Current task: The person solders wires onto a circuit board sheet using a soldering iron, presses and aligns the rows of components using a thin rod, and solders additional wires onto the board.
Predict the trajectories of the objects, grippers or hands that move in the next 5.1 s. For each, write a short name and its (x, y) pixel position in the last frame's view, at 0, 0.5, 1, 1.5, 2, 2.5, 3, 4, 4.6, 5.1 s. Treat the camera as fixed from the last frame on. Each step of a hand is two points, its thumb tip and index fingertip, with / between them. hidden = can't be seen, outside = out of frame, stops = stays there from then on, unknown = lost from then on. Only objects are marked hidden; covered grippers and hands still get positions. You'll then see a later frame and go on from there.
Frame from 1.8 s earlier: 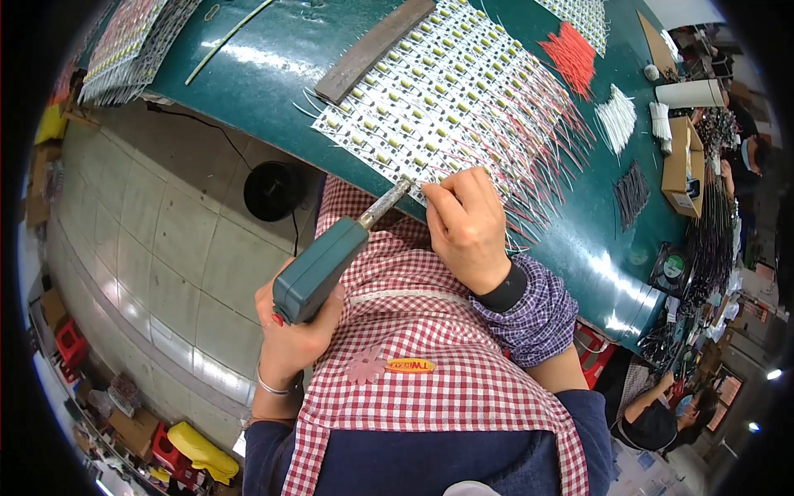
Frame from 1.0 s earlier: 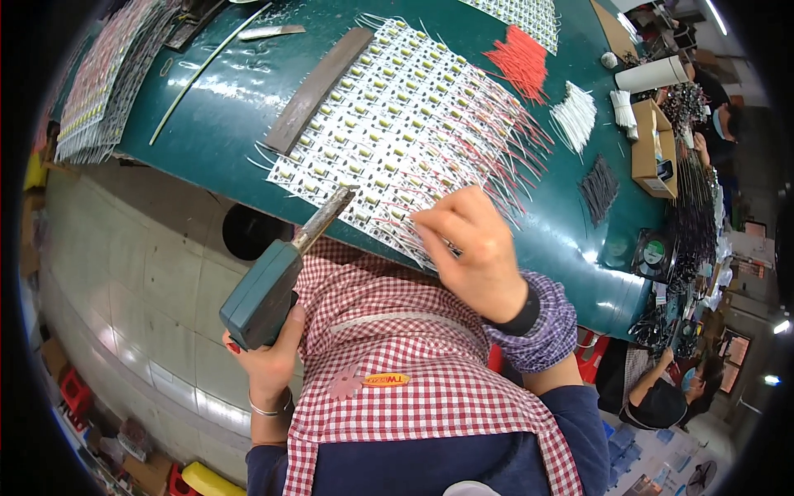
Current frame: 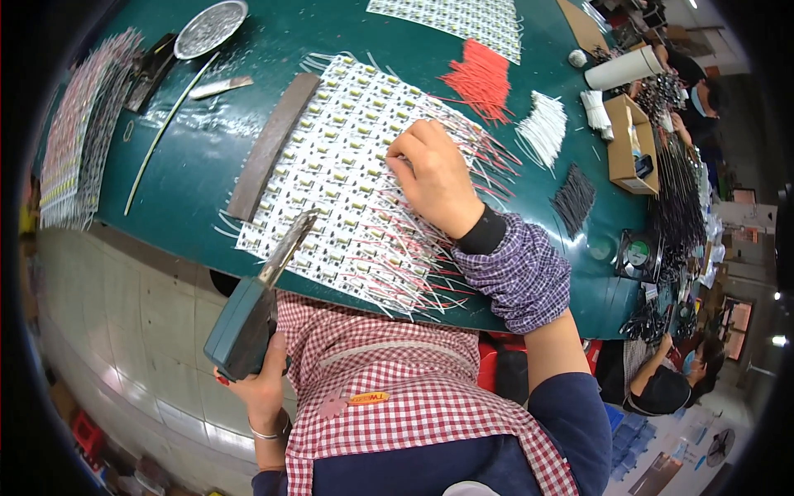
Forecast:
green soldering gun: (251, 308) (244, 290) (258, 270) (251, 274) (254, 274) (250, 263) (246, 251) (249, 252) (259, 259) (265, 240)
small bunch of black wires: hidden hidden hidden hidden hidden hidden (566, 216) (568, 226) (544, 192) (526, 186)
left hand: (277, 336)/(259, 320) (271, 322)/(252, 299) (282, 313)/(271, 284) (281, 318)/(261, 287) (284, 319)/(263, 286) unknown
right hand: (396, 159)/(398, 154) (549, 152)/(552, 145) (564, 211)/(569, 205) (568, 207)/(573, 205) (574, 205)/(578, 200) (572, 208)/(574, 199) (575, 214)/(577, 208) (574, 223)/(577, 206) (547, 211)/(547, 210) (544, 207)/(544, 204)

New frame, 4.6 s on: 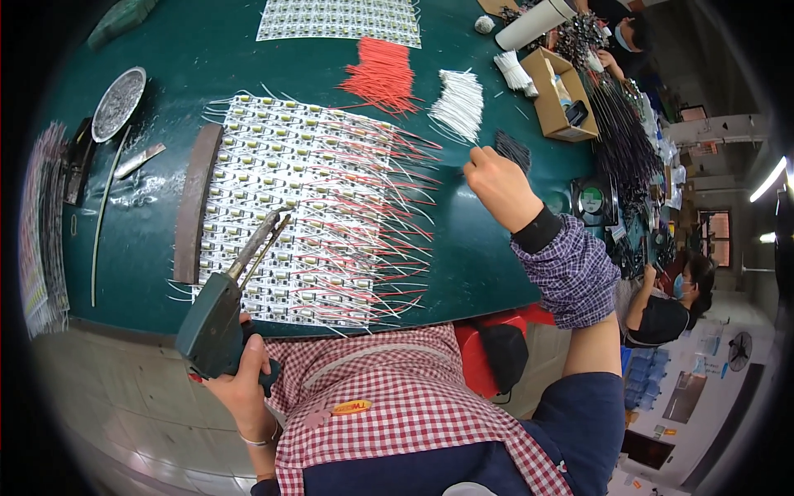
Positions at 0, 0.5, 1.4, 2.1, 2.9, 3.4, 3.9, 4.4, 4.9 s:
green soldering gun: (218, 304) (216, 287) (192, 175) (245, 185) (279, 182) (283, 181) (292, 178) (269, 190) (270, 203)
small bunch of black wires: (471, 164) (452, 162) hidden (338, 128) (336, 127) (336, 126) (335, 126) (335, 125) (334, 137)
left hand: (252, 337)/(230, 312) (252, 321)/(229, 291) (236, 206)/(200, 174) (266, 225)/(246, 190) (286, 212)/(273, 201) (288, 212)/(273, 197) (292, 219)/(275, 195) (282, 223)/(272, 204) (282, 234)/(270, 216)
right hand: (479, 181)/(479, 180) (474, 178)/(474, 175) (349, 114)/(352, 110) (358, 136)/(342, 118) (354, 138)/(341, 119) (353, 138)/(341, 119) (353, 139)/(339, 119) (352, 138)/(341, 118) (351, 151)/(340, 129)

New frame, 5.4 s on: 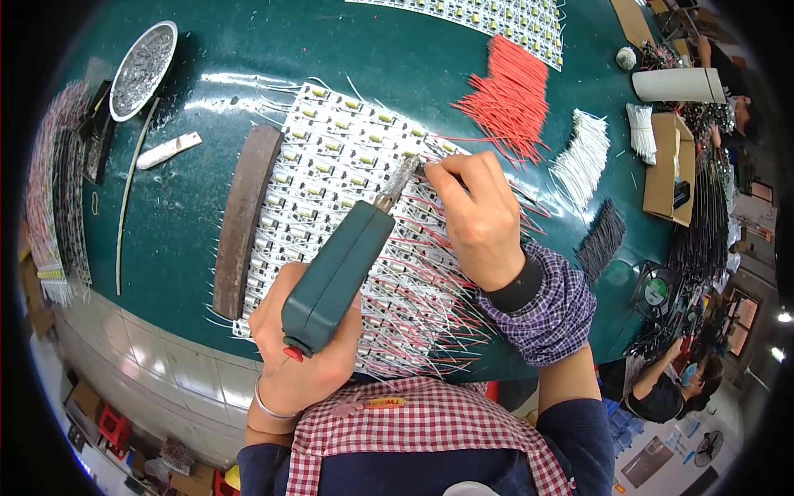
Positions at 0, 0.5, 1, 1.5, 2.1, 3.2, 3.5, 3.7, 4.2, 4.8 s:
green soldering gun: (346, 260) (326, 268) (324, 277) (337, 281) (327, 287) (331, 300) (321, 305) (315, 307) (315, 314) (324, 319)
small bunch of black wires: (427, 172) (426, 173) (421, 188) (419, 189) (419, 190) (409, 208) (412, 209) (410, 209) (404, 224) (400, 224)
left hand: (349, 298)/(335, 288) (341, 309)/(331, 291) (338, 316)/(325, 298) (341, 318)/(330, 306) (335, 323)/(326, 308) (333, 332)/(325, 324) (331, 336)/(323, 326) (329, 341)/(321, 328) (327, 348)/(316, 331) (329, 347)/(321, 342)
right hand: (443, 194)/(436, 167) (443, 193)/(436, 167) (441, 212)/(434, 185) (436, 214)/(428, 187) (435, 213)/(428, 187) (429, 233)/(418, 209) (435, 230)/(416, 208) (435, 229)/(416, 206) (423, 250)/(414, 224) (424, 249)/(410, 226)

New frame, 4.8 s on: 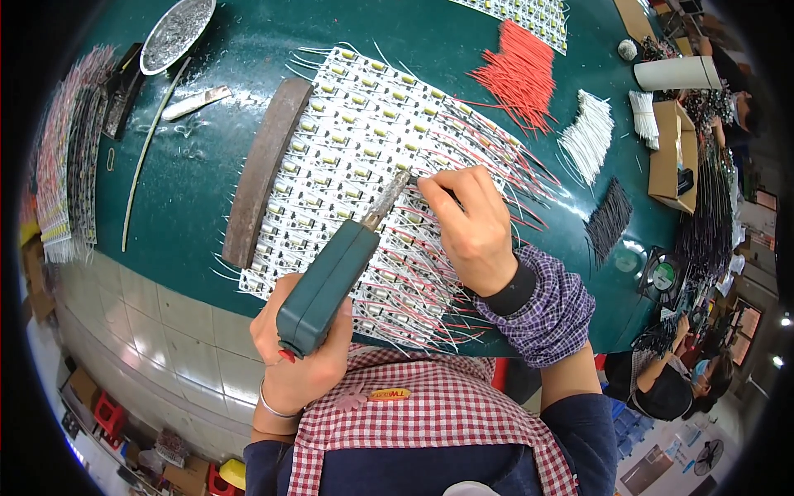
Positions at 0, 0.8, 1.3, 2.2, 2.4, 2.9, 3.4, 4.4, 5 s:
green soldering gun: (337, 272) (324, 279) (324, 289) (321, 292) (317, 294) (329, 288) (322, 288) (332, 282) (312, 285)
small bunch of black wires: (418, 182) (420, 187) (411, 199) stops
left hand: (340, 303)/(333, 294) (333, 313)/(324, 295) (331, 319)/(323, 304) (327, 324)/(322, 312) (325, 328)/(318, 314) (335, 320)/(330, 311) (333, 322)/(327, 313) (337, 316)/(331, 306) (337, 324)/(324, 313)
right hand: (440, 209)/(428, 182) (438, 213)/(429, 187) (430, 227)/(420, 201) (427, 226)/(418, 200) stops

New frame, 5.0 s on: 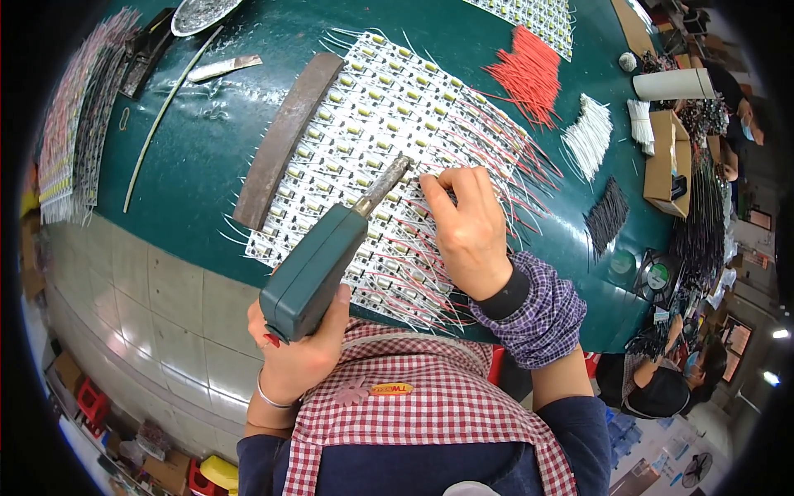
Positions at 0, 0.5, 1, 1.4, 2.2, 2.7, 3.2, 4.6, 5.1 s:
green soldering gun: (324, 255) (320, 260) (328, 272) (341, 276) (320, 286) (330, 291) (328, 293) (319, 295) (315, 302)
small bunch of black wires: (421, 180) (422, 184) (415, 192) (414, 192) (410, 204) (406, 208) (405, 209) (405, 209) (401, 225)
left hand: (346, 298)/(334, 284) (346, 302)/(334, 288) (337, 305)/(330, 291) (339, 305)/(334, 302) (329, 318)/(322, 304) (330, 319)/(326, 312) (330, 323)/(327, 315) (331, 326)/(326, 316) (326, 331)/(319, 318)
right hand: (440, 208)/(428, 178) (438, 213)/(430, 184) (433, 220)/(423, 195) (431, 220)/(421, 193) (426, 232)/(416, 205) (424, 235)/(414, 211) (426, 234)/(412, 211) (423, 232)/(414, 210) (418, 249)/(406, 227)

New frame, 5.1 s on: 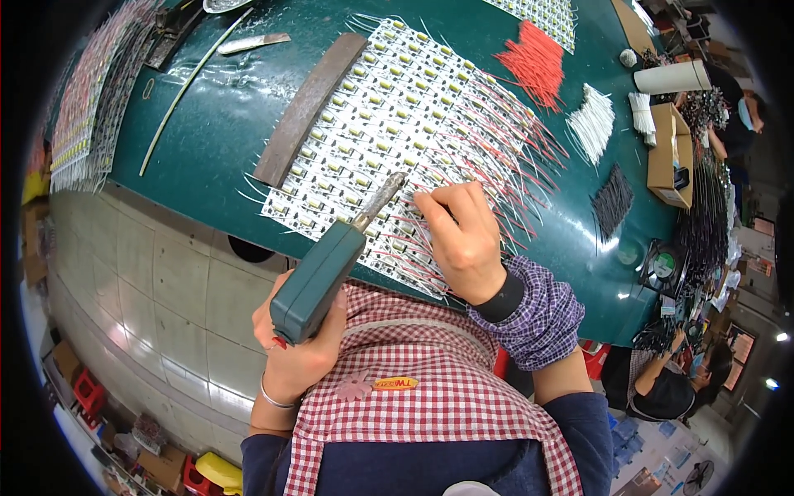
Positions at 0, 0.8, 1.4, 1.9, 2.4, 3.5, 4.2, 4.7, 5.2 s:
green soldering gun: (328, 267) (331, 273) (320, 283) (326, 287) (319, 292) (320, 304) (302, 310) (302, 316) (311, 318)
small bunch of black wires: (417, 195) (415, 195) (409, 205) (407, 205) (405, 206) (398, 223) (398, 218) (390, 231) (387, 231)
left hand: (337, 299)/(331, 283) (338, 304)/(333, 294) (332, 312)/(325, 298) (333, 316)/(327, 306) (332, 322)/(324, 312) (326, 332)/(320, 326) (320, 335)/(311, 328) (317, 340)/(307, 331) (320, 344)/(312, 333)

